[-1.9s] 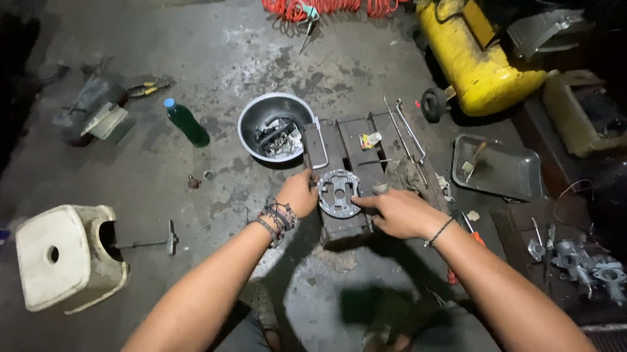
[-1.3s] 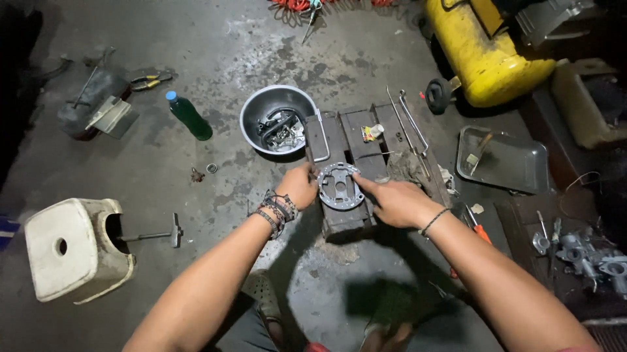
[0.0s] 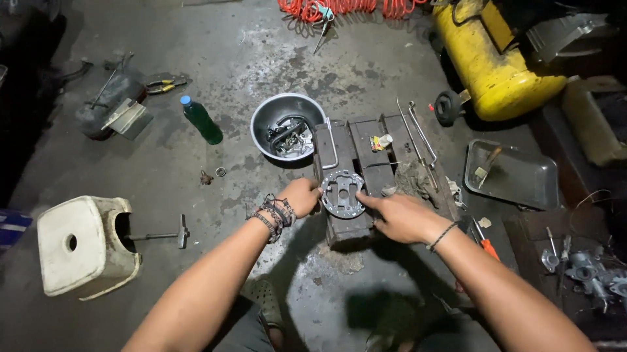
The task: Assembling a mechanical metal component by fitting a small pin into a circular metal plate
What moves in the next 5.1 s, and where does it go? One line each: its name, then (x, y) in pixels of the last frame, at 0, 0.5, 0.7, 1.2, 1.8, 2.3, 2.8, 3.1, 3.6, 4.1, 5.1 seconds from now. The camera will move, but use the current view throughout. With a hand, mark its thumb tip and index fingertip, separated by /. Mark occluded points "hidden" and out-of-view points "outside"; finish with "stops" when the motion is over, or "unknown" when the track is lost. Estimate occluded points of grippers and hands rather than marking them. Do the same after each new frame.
right hand: (378, 226)/(361, 198) (375, 233)/(360, 197) (376, 234)/(361, 195) (377, 247)/(365, 211) (383, 232)/(373, 193) (375, 238)/(364, 198) (380, 226)/(368, 187) (380, 220)/(368, 187) (385, 216)/(369, 180) (387, 219)/(370, 186) (380, 218)/(366, 182)

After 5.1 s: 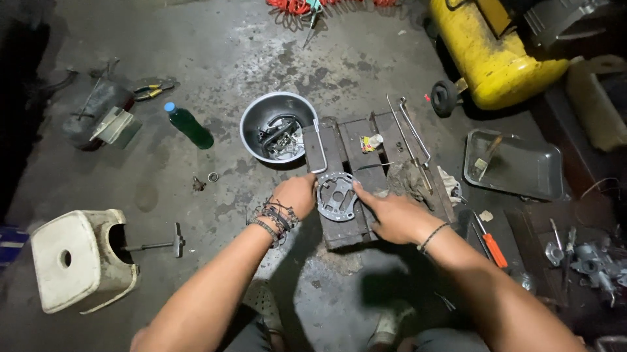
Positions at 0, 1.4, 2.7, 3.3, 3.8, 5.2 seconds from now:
circular metal plate: (337, 197) (320, 195) (338, 190) (334, 182) (331, 180) (328, 180)
left hand: (316, 185)/(313, 187) (299, 183)/(297, 182) (309, 182)/(305, 185) (315, 175)/(309, 182) (309, 170)/(308, 175) (310, 166)/(308, 169)
right hand: (371, 226)/(355, 187) (363, 208)/(336, 180) (393, 222)/(361, 188) (388, 209)/(358, 177) (387, 210)/(354, 178) (374, 203)/(348, 184)

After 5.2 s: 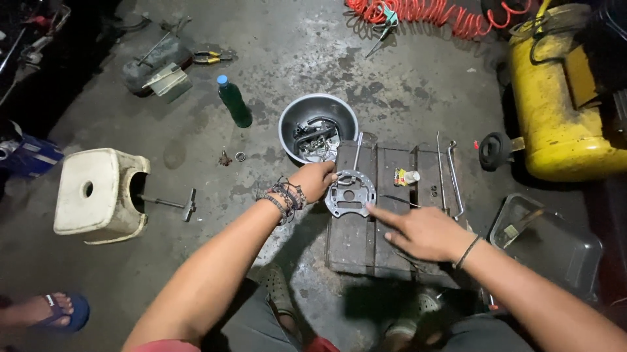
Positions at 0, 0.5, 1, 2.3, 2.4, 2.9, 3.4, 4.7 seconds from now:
left hand: (336, 174)/(333, 177) (338, 172)/(333, 176) (338, 173)/(334, 175) (329, 208)/(329, 207) (329, 208)/(326, 206) (324, 208)/(333, 219) (325, 206)/(330, 220) (328, 191)/(328, 208)
right hand: (388, 234)/(368, 206) (379, 239)/(363, 209) (379, 233)/(366, 205) (357, 251)/(345, 212) (356, 247)/(343, 209) (366, 250)/(350, 213) (385, 246)/(370, 211) (384, 235)/(375, 201)

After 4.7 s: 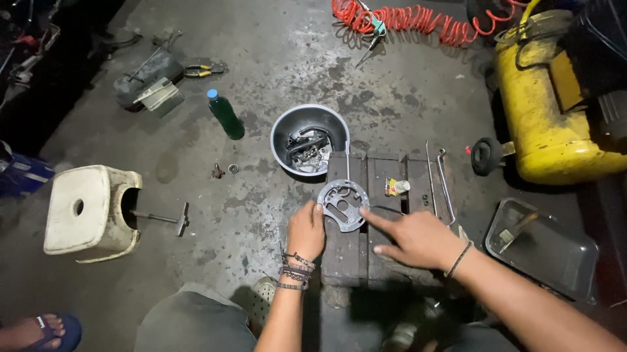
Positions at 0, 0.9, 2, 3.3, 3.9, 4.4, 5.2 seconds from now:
left hand: (317, 204)/(318, 220) (318, 194)/(315, 197) (320, 189)/(314, 196) (323, 190)/(317, 195) (327, 188)/(319, 194) stops
right hand: (373, 247)/(363, 213) (379, 252)/(367, 216) (365, 252)/(353, 219) (363, 229)/(358, 196) (350, 226)/(347, 191) (348, 221)/(343, 188) (351, 221)/(343, 186)

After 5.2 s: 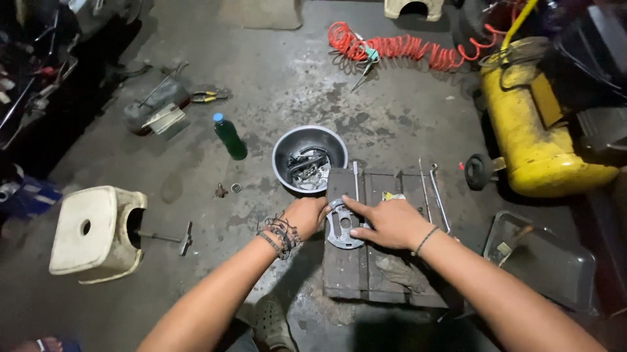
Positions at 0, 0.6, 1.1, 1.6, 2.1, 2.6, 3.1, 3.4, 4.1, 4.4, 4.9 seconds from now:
right hand: (353, 233)/(345, 200) (354, 232)/(354, 199) (341, 237)/(346, 200) (338, 248)/(330, 212) (338, 247)/(330, 215) (348, 236)/(342, 203) (341, 253)/(332, 218) (343, 249)/(333, 216) (340, 244)/(334, 213) (337, 245)/(329, 215) (346, 229)/(342, 198)

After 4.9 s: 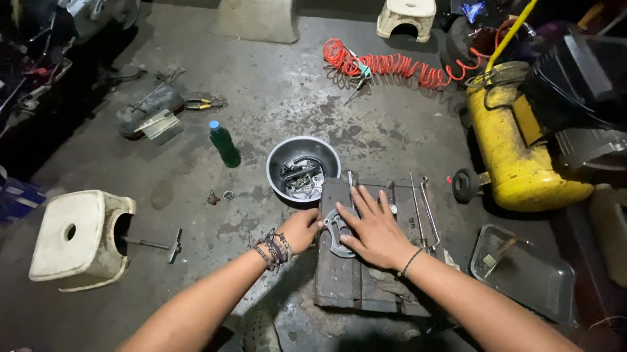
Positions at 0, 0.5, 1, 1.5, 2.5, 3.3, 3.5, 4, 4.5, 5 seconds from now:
left hand: (324, 223)/(319, 226) (323, 224)/(319, 226) (322, 224)/(320, 227) (319, 220)/(322, 228) (323, 225)/(320, 231) (325, 242)/(322, 247) (324, 237)/(321, 239) (321, 224)/(318, 223) (324, 224)/(325, 224) (326, 226)/(325, 227)
right hand: (341, 238)/(337, 208) (333, 263)/(326, 230) (337, 248)/(332, 219) (333, 255)/(325, 224) (338, 246)/(341, 210) (329, 255)/(329, 221) (339, 243)/(341, 209) (332, 257)/(328, 224) (338, 239)/(339, 208) (333, 243)/(342, 210)

